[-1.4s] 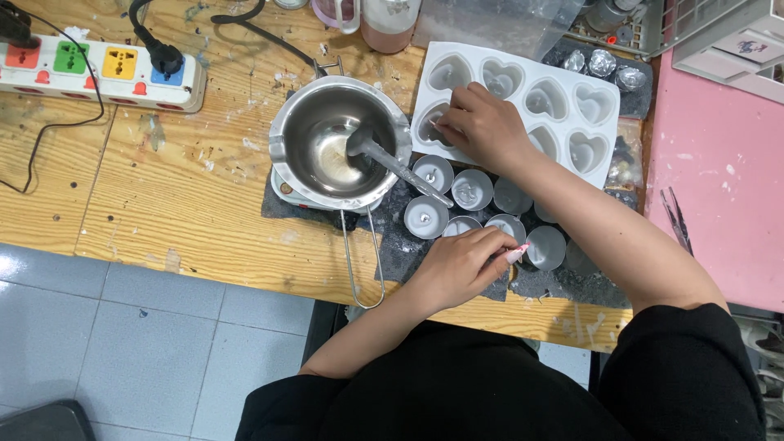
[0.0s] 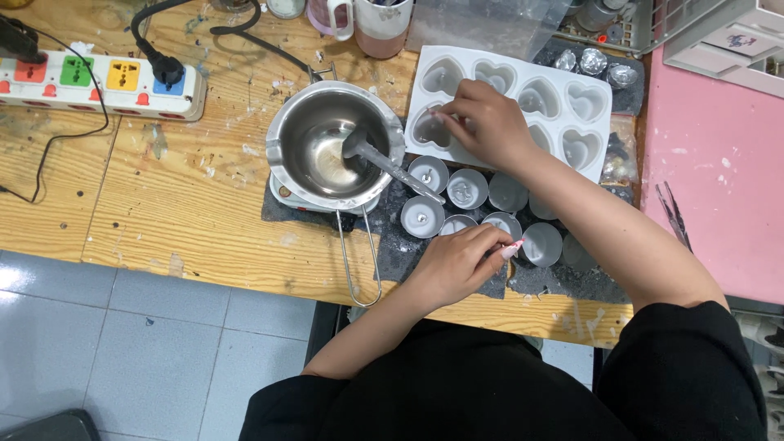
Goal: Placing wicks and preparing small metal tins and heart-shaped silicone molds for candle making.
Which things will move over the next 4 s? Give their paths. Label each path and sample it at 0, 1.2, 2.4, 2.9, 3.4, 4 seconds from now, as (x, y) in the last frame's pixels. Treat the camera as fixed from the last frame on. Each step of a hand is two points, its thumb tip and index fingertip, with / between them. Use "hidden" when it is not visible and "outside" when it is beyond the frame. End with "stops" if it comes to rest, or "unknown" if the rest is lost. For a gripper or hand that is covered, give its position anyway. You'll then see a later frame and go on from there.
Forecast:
candle wick with metal base: (431, 119) (443, 134) stops
short white wick piece: hidden hidden (529, 287) (526, 287) (484, 265) (528, 278)
left hand: (509, 255)/(505, 245) (524, 306)/(525, 295) (521, 304)/(525, 290) (517, 304)/(522, 288) (473, 289)/(479, 270) (514, 295)/(519, 279)
right hand: (440, 121)/(444, 116) (618, 264)/(649, 260) (591, 293)/(601, 289) (634, 252)/(637, 247) (617, 258)/(635, 243) (676, 233)/(695, 233)

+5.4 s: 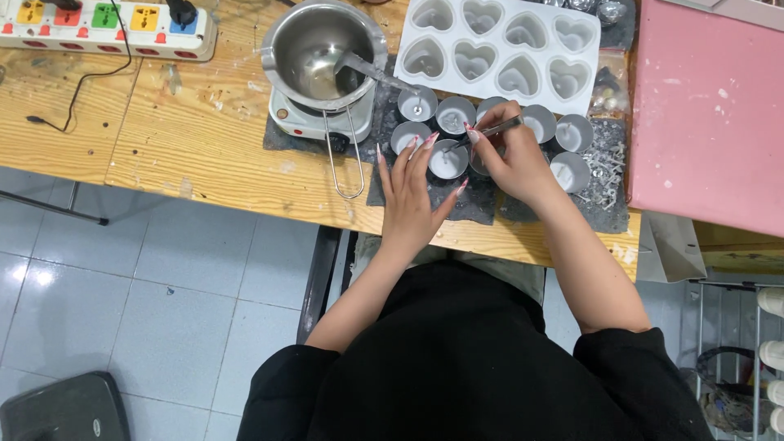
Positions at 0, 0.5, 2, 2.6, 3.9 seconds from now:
metal tweezers: (488, 131) (482, 133) (481, 145) (483, 150) (514, 110)
left hand: (457, 192)/(426, 146) (457, 190)/(430, 143) (455, 189)/(434, 144) (456, 187)/(435, 144) (457, 191)/(448, 148)
right hand: (474, 135)/(485, 123) (469, 137)/(478, 119) (469, 154)/(473, 128) (472, 159)/(473, 136) (503, 111)/(512, 105)

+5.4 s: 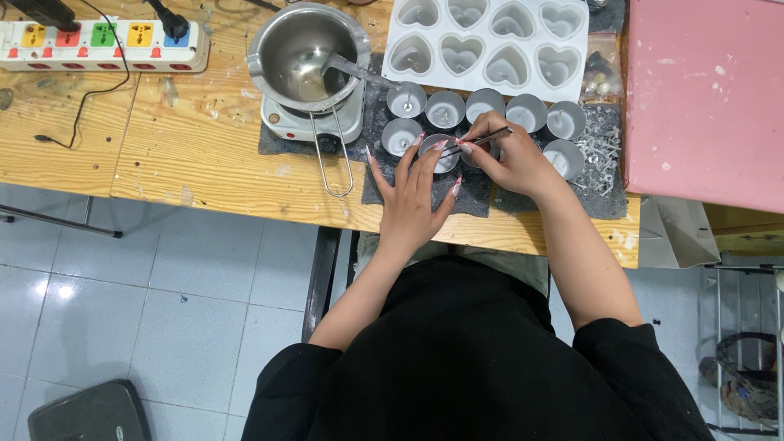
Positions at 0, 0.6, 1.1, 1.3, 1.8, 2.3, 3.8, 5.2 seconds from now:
metal tweezers: (477, 142) (476, 141) (476, 141) (479, 140) (477, 141) (460, 94) (482, 101) (517, 106)
left hand: (452, 194)/(436, 148) (454, 195)/(437, 149) (453, 194)/(436, 149) (453, 194)/(435, 149) (453, 193)/(437, 150) (443, 169)/(417, 132) (448, 173)/(430, 133) (471, 164)/(467, 134)
right hand: (467, 150)/(470, 140) (463, 150)/(467, 141) (465, 151)/(468, 140) (469, 148)/(475, 137) (468, 151)/(471, 139) (444, 100)/(459, 90) (470, 102)/(486, 98) (509, 108)/(522, 103)

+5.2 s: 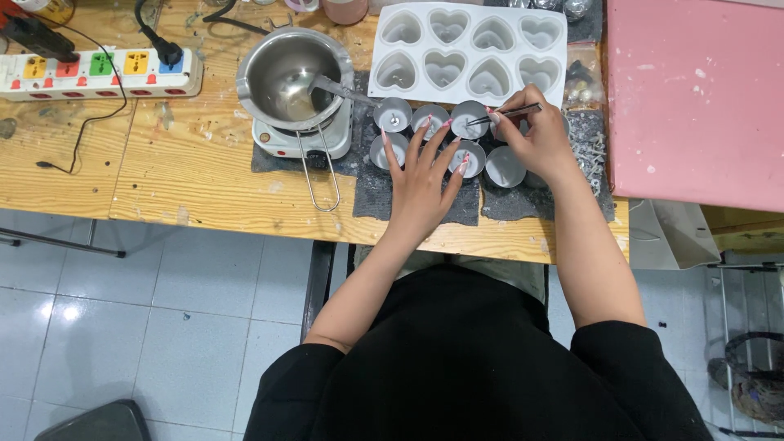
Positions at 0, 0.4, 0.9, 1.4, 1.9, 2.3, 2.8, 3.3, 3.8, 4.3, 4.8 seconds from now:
metal tweezers: (503, 114) (503, 114) (494, 113) (524, 145) (498, 152) (499, 155) (501, 156) (499, 155) (508, 150) (584, 146) (563, 163)
left hand: (460, 171)/(456, 143) (460, 170)/(453, 143) (435, 171)/(422, 143) (453, 186)/(442, 147) (463, 188)/(452, 151) (463, 187)/(456, 157) (463, 187)/(457, 158) (462, 188)/(452, 153) (463, 187)/(457, 158) (465, 186)/(457, 158) (478, 191)/(470, 156)
right hand: (495, 116)/(508, 111) (494, 115)/(507, 111) (486, 114)/(500, 106) (506, 145)/(519, 142) (489, 156)/(501, 151) (492, 158)/(502, 152) (493, 158)/(504, 152) (489, 157)/(502, 151) (499, 152)/(511, 146) (567, 140)/(587, 141) (552, 166)/(567, 160)

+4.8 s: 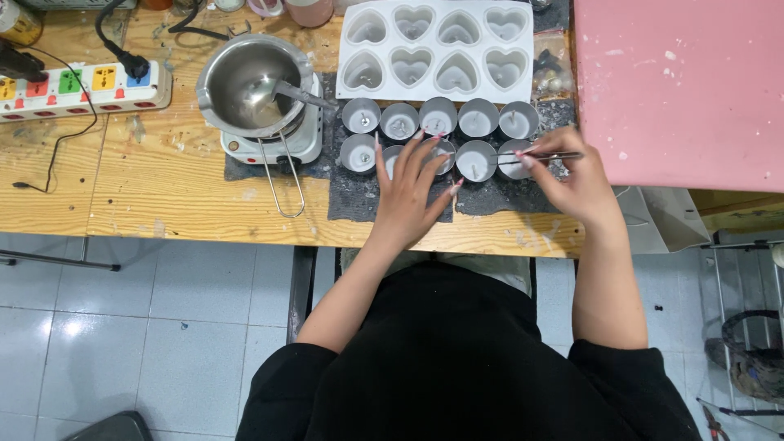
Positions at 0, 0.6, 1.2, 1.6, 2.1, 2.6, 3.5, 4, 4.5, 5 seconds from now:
metal tweezers: (537, 157) (510, 161) (512, 152) (513, 152) (511, 153) (508, 154) (541, 117) (508, 111) stops
left hand: (454, 190)/(443, 156) (475, 193)/(466, 148) (473, 191)/(469, 155) (476, 191)/(473, 152) (476, 191)/(473, 155) (476, 190)/(471, 153) (473, 173)/(463, 125) (476, 164)/(467, 115) stops
right hand: (526, 160)/(540, 154) (502, 167)/(512, 160) (504, 155)/(514, 151) (503, 156)/(514, 150) (503, 158)/(515, 152) (499, 160)/(510, 153) (528, 118)/(545, 111) (500, 112)/(510, 106) stops

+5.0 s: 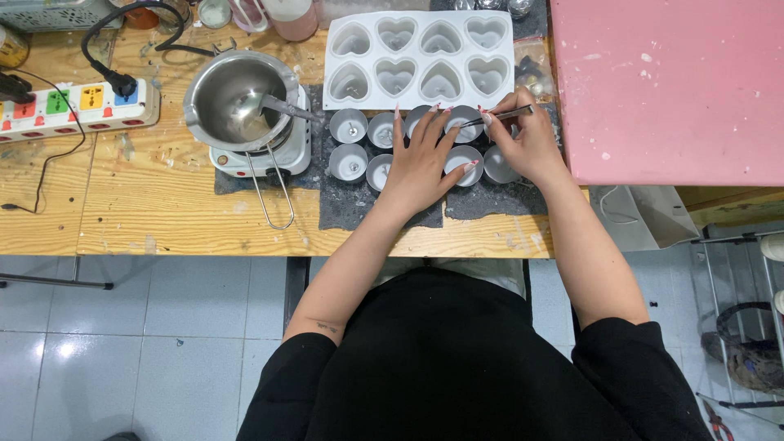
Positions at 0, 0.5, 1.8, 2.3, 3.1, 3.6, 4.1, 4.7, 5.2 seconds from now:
metal tweezers: (494, 119) (571, 110) (541, 116) (543, 117) (546, 151) (543, 153) (541, 159) stops
left hand: (467, 169)/(454, 126) (479, 167)/(467, 121) (497, 158)/(494, 118) (500, 159)/(494, 119) (480, 165)/(498, 144) (479, 162)/(498, 150) (479, 164)/(496, 160) stops
right hand: (486, 118)/(500, 113) (555, 104)/(574, 107) (530, 116)/(545, 111) (535, 118)/(550, 111) (539, 147)/(554, 146) (533, 151)/(552, 140) (533, 157)/(553, 145) (531, 160)/(547, 147) (530, 164)/(548, 148)

